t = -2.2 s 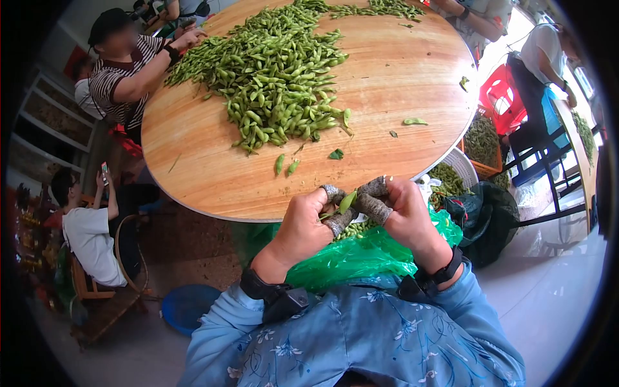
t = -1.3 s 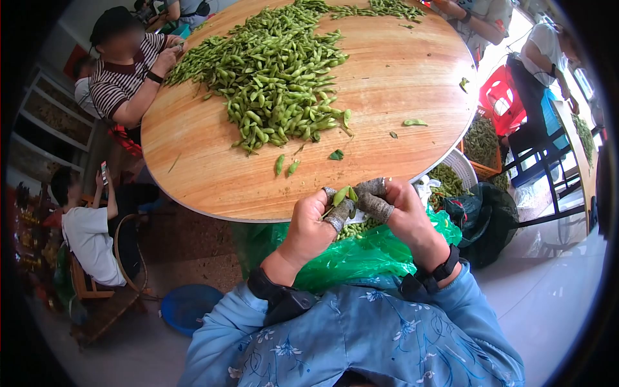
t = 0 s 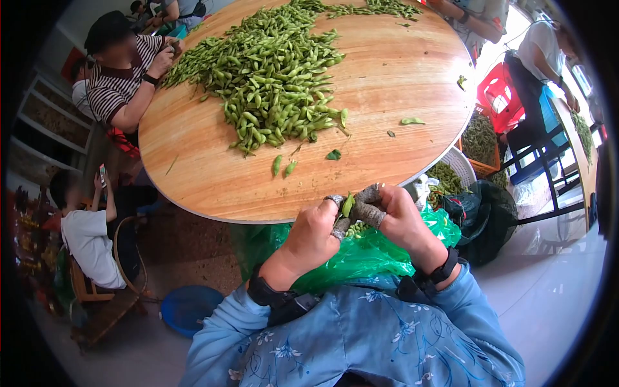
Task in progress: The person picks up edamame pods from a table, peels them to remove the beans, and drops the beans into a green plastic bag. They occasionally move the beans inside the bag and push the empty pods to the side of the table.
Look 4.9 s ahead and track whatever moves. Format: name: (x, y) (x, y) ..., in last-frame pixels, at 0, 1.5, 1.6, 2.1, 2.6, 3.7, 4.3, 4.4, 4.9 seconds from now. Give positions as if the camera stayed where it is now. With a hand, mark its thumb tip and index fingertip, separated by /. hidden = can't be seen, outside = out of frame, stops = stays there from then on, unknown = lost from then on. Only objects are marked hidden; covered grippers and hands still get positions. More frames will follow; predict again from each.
green edamame pod: (348, 205) (339, 200) (336, 203) hidden hidden hidden hidden hidden hidden
green edamame pod: (290, 168) (290, 168) (290, 168) (290, 168) (299, 166) (343, 197) (338, 215) (340, 218) (349, 214)
left hand: (338, 221)/(342, 206) (338, 213)/(342, 205) (340, 214)/(345, 206) (350, 240)/(358, 224) (301, 174)/(296, 170) (332, 213)/(337, 201) (337, 215)/(340, 217) (341, 218)/(346, 218) (346, 220)/(347, 209)
right hand: (356, 210)/(353, 209) (365, 224)/(361, 214) (357, 226)/(353, 216) (475, 184)/(474, 169) (380, 198)/(374, 188) (352, 202)/(348, 200) (351, 228)/(346, 216) (356, 230)/(352, 220) (357, 216)/(352, 201)

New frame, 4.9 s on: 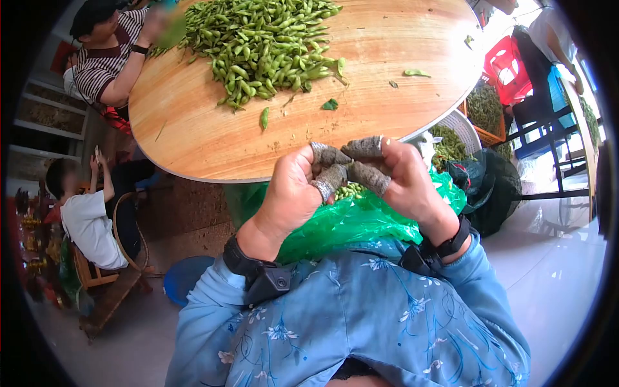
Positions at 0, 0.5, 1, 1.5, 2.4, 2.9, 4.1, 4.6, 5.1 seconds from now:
green edamame pod: (346, 164) (345, 181) hidden hidden hidden hidden hidden hidden hidden
green edamame pod: (265, 118) (265, 118) (265, 118) (288, 116) (323, 134) (340, 152) (335, 147) (338, 154) (348, 159)
left hand: (344, 173)/(345, 161) (343, 187)/(345, 173) (293, 152)/(291, 136) (288, 120)/(282, 116) (320, 150)/(324, 155) (327, 173)/(325, 162) (325, 152)/(329, 157) (335, 156)/(333, 162) (339, 177)/(346, 157)
right hand: (356, 168)/(351, 152) (351, 196)/(350, 190) (471, 163)/(471, 157) (362, 156)/(353, 126) (365, 134)/(357, 130) (357, 151)/(349, 158) (349, 147)/(342, 142) (346, 157)/(341, 155) (366, 161)/(362, 157)

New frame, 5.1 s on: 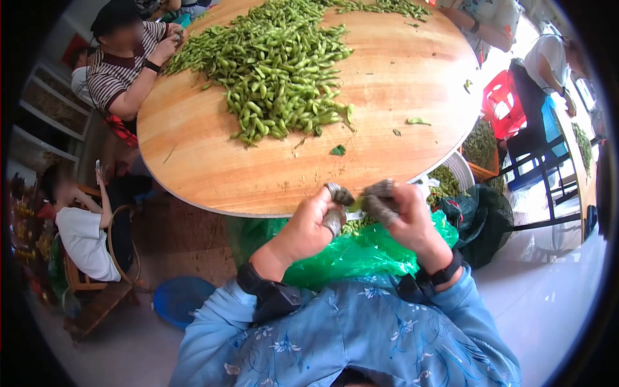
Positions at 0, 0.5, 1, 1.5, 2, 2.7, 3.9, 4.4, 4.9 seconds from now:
green edamame pod: hidden hidden hidden hidden hidden (299, 155) (355, 205) (364, 210) (360, 214)
left hand: (345, 219)/(352, 202) (327, 195)/(329, 194) (318, 188)/(322, 186) (317, 184)/(319, 183) (296, 158)/(294, 148) (298, 156)/(295, 148) (335, 226)/(340, 207) (340, 232)/(340, 225) (343, 231)/(349, 222)
right hand: (370, 207)/(367, 202) (438, 138)/(436, 124) (338, 98)/(332, 88) (336, 164)/(325, 154) (385, 148)/(381, 138) (376, 159)/(375, 151) (365, 202)/(357, 208) (374, 218)/(367, 223) (367, 223)/(364, 221)

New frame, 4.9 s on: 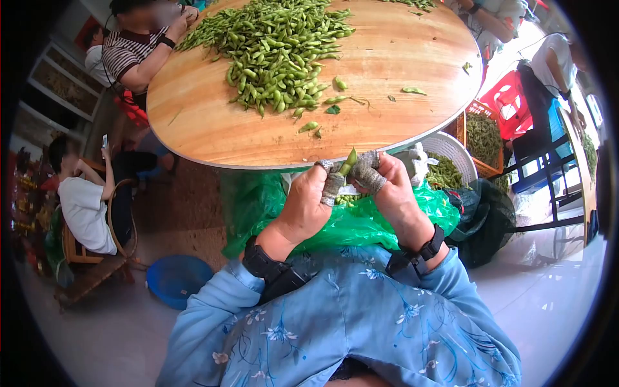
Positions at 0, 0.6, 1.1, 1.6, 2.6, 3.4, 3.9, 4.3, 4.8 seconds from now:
green edamame pod: (348, 163) (341, 164) (341, 166) (336, 173) hidden hidden hidden hidden hidden
green edamame pod: (309, 127) (309, 127) (309, 127) (309, 127) (309, 123) (338, 165) (339, 178) (330, 165) (325, 167)
left hand: (331, 180)/(337, 172) (327, 177)/(332, 174) (330, 173)/(334, 177) (333, 183)/(330, 186) (308, 121)/(303, 118) (330, 186)/(331, 173) (330, 194)/(329, 178) (325, 173)/(324, 163) (317, 183)/(319, 164)
right hand: (355, 171)/(352, 169) (345, 173)/(342, 173) (343, 174)/(340, 176) (343, 186)/(339, 185) (409, 169)/(407, 164) (352, 171)/(344, 176) (347, 173)/(340, 174) (336, 173)/(335, 163) (332, 172)/(328, 170)

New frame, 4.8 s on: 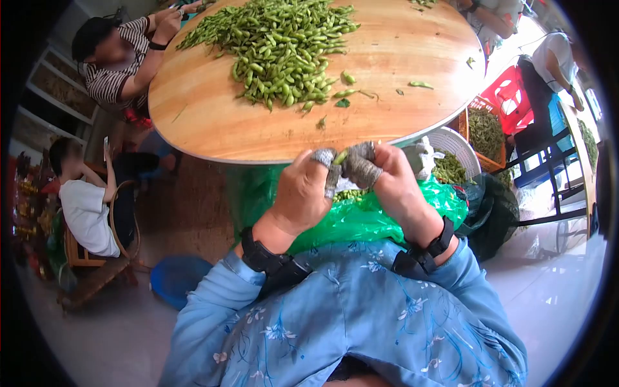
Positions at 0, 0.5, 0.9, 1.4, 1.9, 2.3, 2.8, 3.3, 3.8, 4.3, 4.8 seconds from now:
green edamame pod: (339, 159) (346, 159) (344, 172) (344, 176) hidden hidden hidden hidden hidden hidden hidden
green edamame pod: (309, 106) (309, 106) (309, 106) (309, 106) (307, 106) (309, 111) (342, 137) (346, 153) (354, 160) (351, 169) (340, 165)
left hand: (331, 176)/(333, 156) (338, 159)/(339, 161) (341, 173)/(345, 171) (339, 178)/(344, 170) (304, 114)/(299, 108) (306, 112)/(301, 108) (342, 150)/(345, 134) (335, 164)/(334, 152) (329, 180)/(340, 162) (329, 181)/(330, 180) (336, 174)/(338, 164)
right hand: (349, 163)/(344, 162) (351, 171)/(347, 167) (356, 188)/(356, 182) (359, 189)/(354, 180) (462, 149)/(464, 145) (376, 151)/(373, 137) (351, 147)/(345, 138) (366, 161)/(357, 155) (369, 163)/(359, 164) (360, 169)/(352, 170) (352, 174)/(349, 169)

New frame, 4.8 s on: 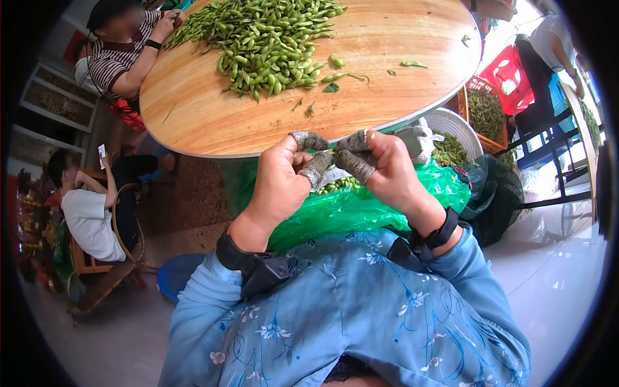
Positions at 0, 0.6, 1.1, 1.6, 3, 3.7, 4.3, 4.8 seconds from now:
left hand: (326, 163)/(327, 152) (323, 158)/(324, 152) (320, 160)/(322, 153) (329, 165)/(330, 156) (333, 165)/(332, 149) (331, 160)/(325, 142) (323, 161)/(320, 142) (345, 162)/(340, 142)
right hand: (342, 162)/(339, 157) (342, 173)/(344, 168) (339, 163)/(334, 156) (345, 164)/(338, 160) (346, 159)/(340, 153) (341, 156)/(338, 152) (370, 141)/(365, 140) (368, 165)/(355, 154)

